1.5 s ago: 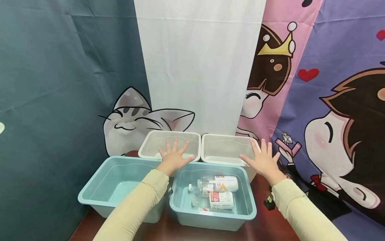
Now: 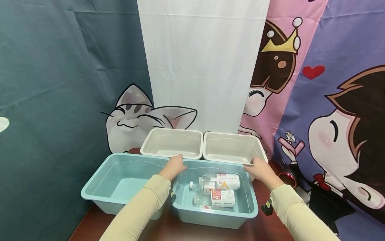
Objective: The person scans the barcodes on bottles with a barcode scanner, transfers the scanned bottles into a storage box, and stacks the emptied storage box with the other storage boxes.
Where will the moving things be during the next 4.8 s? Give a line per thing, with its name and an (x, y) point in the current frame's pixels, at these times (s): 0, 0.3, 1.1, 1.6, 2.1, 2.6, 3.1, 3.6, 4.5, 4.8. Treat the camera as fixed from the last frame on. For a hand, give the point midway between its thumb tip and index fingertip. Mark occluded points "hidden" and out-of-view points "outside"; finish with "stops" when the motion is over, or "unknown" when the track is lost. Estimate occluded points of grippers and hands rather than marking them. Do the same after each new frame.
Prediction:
right hand: (248, 167) (247, 177) (251, 179) (255, 178) (252, 170) (235, 164) (227, 170) (224, 177) (223, 183) (224, 184)

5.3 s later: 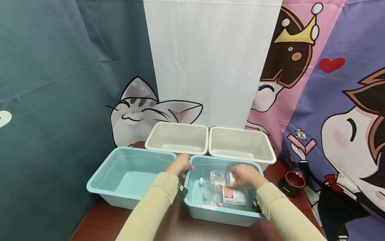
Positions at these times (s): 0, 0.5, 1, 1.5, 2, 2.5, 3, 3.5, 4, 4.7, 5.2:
clear bottle with white and yellow label: (231, 179) (230, 173) (230, 170) (230, 167) (232, 161) (233, 160) (234, 159) (236, 158) (240, 156) (241, 157) (243, 156)
right hand: (229, 180) (230, 174) (229, 169) (229, 165) (234, 159) (236, 155) (233, 157) (236, 157) (238, 155) (240, 155) (243, 155)

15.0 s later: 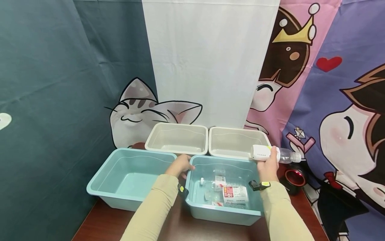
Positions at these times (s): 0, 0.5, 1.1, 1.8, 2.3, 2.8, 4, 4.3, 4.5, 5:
clear bottle with white and yellow label: (274, 155) (264, 150) (258, 146) (254, 146) (250, 145) (248, 141) (234, 154) stops
right hand: (275, 146) (267, 143) (259, 141) (252, 140) (250, 141) (251, 144) (243, 137) (233, 138) (229, 141) (222, 160)

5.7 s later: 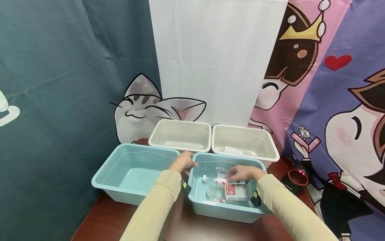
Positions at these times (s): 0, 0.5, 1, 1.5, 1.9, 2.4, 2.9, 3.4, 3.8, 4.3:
clear bottle with white and red label: (229, 192) (229, 192) (229, 193) (230, 191) (231, 185) (232, 174) (232, 169) (231, 163) (232, 157) (235, 150)
right hand: (228, 181) (231, 191) (231, 193) (233, 191) (234, 188) (234, 177) (234, 170) (233, 164) (234, 157) (236, 153)

